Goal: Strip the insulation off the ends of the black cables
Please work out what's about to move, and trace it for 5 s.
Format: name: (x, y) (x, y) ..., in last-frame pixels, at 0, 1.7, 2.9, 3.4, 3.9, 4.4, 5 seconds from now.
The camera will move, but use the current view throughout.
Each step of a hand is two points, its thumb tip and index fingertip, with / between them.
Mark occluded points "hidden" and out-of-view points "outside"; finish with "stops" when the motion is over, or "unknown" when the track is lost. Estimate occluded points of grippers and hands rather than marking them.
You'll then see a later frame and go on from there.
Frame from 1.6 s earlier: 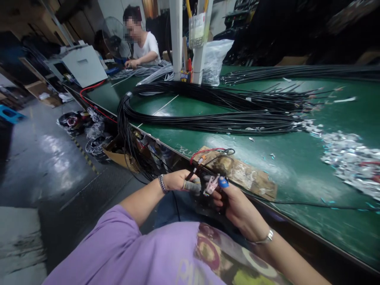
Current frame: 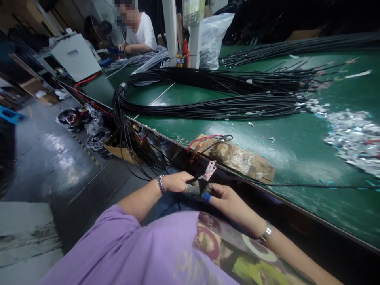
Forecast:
black cable: (193, 180) (280, 131) (264, 109) (260, 119) (261, 120) (262, 117) (264, 110)
small metal stripping snips: hidden (303, 130) (285, 120) (285, 123) (285, 123) (287, 121) (289, 120)
left hand: (202, 197)/(191, 193) (280, 138)/(272, 142) (289, 113)/(265, 122) (262, 121)/(257, 125) (265, 122)/(258, 126) (274, 121)/(261, 124) (280, 118)/(264, 125)
right hand: (200, 196)/(206, 199) (287, 135)/(290, 135) (285, 123)/(267, 131) (282, 125)/(273, 135) (283, 124)/(274, 134) (285, 123)/(281, 137) (287, 124)/(277, 135)

